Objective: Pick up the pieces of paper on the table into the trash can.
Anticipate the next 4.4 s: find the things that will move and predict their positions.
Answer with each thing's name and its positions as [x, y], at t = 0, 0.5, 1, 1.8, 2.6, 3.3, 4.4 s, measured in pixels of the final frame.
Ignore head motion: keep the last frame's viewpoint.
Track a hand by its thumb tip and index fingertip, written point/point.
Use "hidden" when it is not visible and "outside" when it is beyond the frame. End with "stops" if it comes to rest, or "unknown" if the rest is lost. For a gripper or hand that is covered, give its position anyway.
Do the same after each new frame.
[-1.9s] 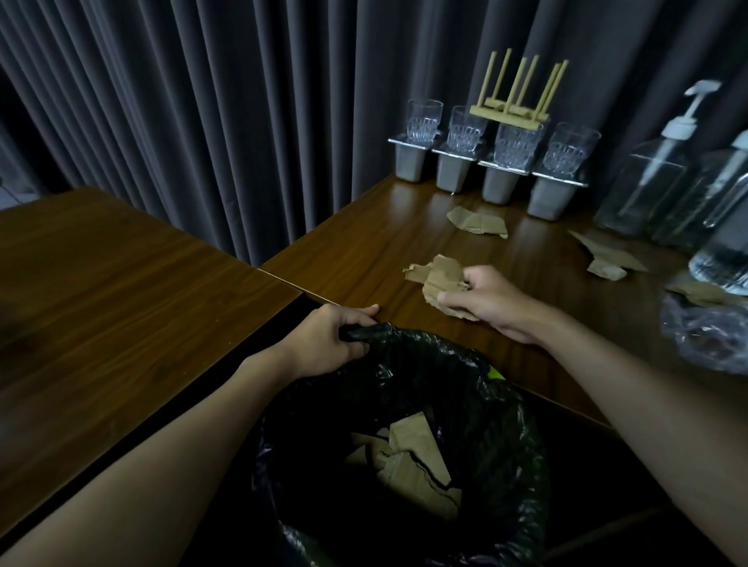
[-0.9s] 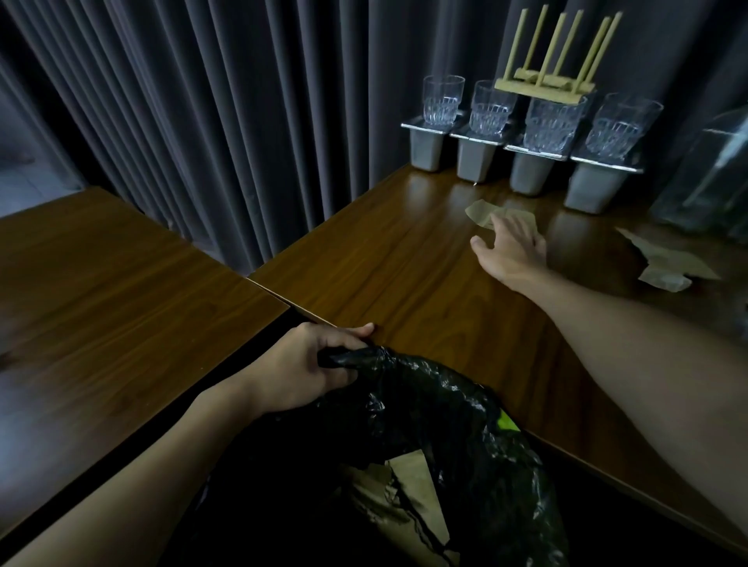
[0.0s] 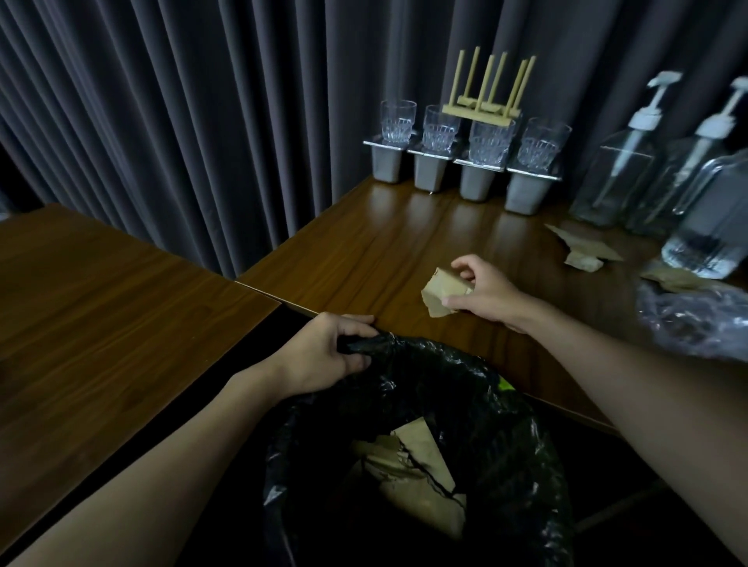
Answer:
trash can with black liner: [415, 458] [466, 477] [498, 476] [511, 499] [557, 533] [612, 526] [609, 551]
small brown paper piece: [444, 291] [478, 379] [484, 441] [484, 441] hidden hidden hidden
large torn brown paper piece: [584, 248] [584, 248] [584, 248] [546, 307] [592, 425] [599, 531] [599, 531]
clear plastic wrap with brown paper: [694, 316] [694, 316] [694, 316] [694, 316] [694, 316] outside outside
left hand: [369, 358]/[389, 338] [418, 364]/[435, 352] [470, 373]/[489, 355] [469, 372]/[485, 357] [505, 388]/[534, 382] [554, 407]/[593, 401] [566, 409]/[617, 409]
right hand: [440, 301]/[451, 262] [495, 367]/[471, 337] [558, 282]/[573, 258] [554, 331]/[553, 325] [655, 377]/[639, 355] [729, 318]/outside outside

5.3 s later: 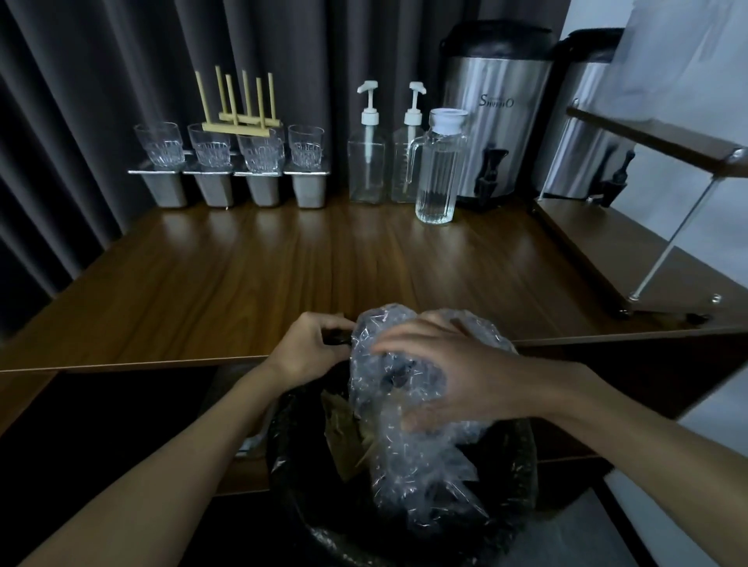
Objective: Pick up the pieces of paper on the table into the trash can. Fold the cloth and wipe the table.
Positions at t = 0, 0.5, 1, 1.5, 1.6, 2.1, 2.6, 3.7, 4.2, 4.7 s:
trash can with black liner: [400, 450] [401, 456] [403, 455] [362, 458] [355, 465] [326, 518] [292, 548] outside outside outside
clear plastic wrap with brown paper: [415, 415] [410, 433] [403, 443] [357, 439] outside stops
left hand: [357, 350]/[369, 329] [354, 352]/[362, 329] [352, 349]/[358, 326] [286, 362]/[285, 340] [265, 376]/[264, 353] [166, 511]/[172, 484] outside outside outside outside
right hand: [401, 436]/[363, 344] [382, 468]/[360, 377] [389, 489]/[366, 404] [358, 445]/[340, 380] [359, 418]/[339, 370] [355, 393]/[346, 378] [329, 435]/[314, 431] [281, 521]/[259, 470] [270, 516]/[254, 464] [84, 518]/[50, 492]

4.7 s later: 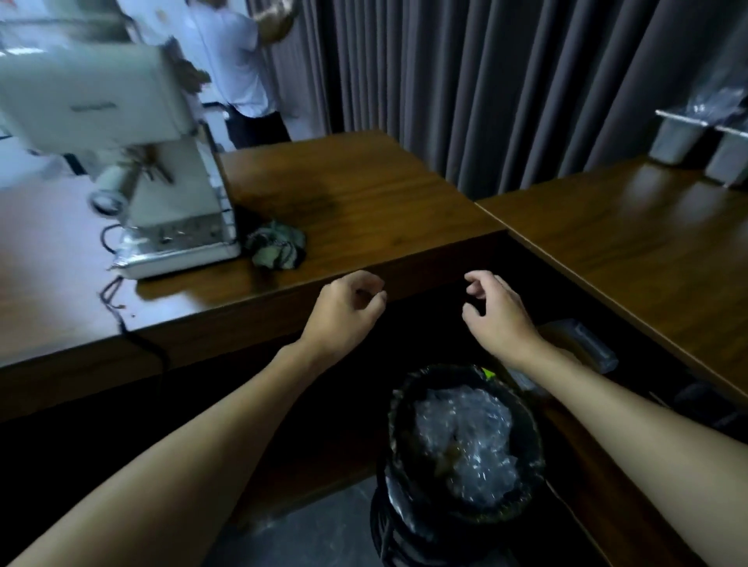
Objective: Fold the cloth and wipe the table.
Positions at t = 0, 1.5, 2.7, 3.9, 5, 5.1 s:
green cloth: [276, 244] [359, 174] [336, 236] [332, 235] [348, 154] [340, 150]
left hand: [384, 290]/[385, 283] [322, 108]/[323, 117] [300, 228]/[294, 234] [358, 186]/[362, 187] [316, 84]/[307, 78] [309, 78]/[301, 66]
right hand: [464, 304]/[463, 277] [350, 146]/[355, 140] [361, 203]/[369, 200] [380, 195]/[384, 197] [369, 88]/[361, 76] [363, 83]/[357, 77]

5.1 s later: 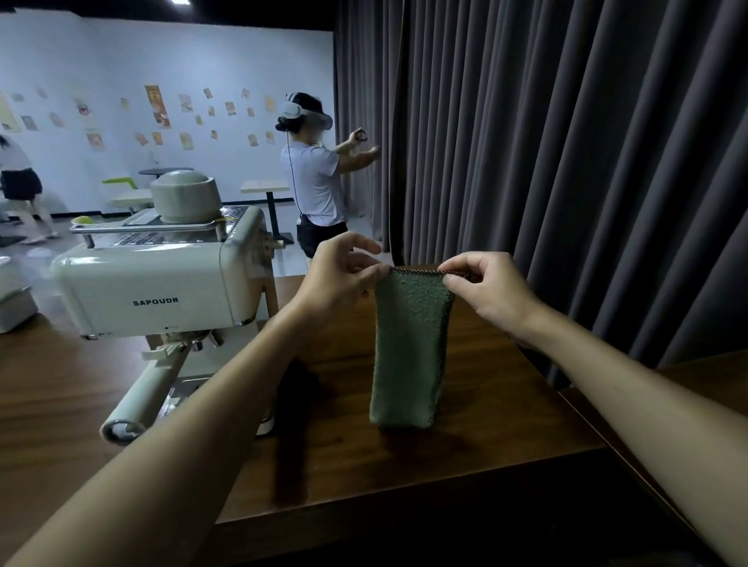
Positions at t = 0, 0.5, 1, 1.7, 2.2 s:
green cloth: [409, 346] [404, 384] [402, 401] [400, 400] [384, 435]
left hand: [386, 268]/[380, 255] [377, 359]/[376, 349] [374, 366]/[370, 361] [391, 409]/[388, 378] [372, 451]/[371, 410]
right hand: [443, 275]/[437, 267] [439, 367]/[429, 363] [421, 368]/[414, 365] [402, 405]/[399, 376] [388, 446]/[386, 405]

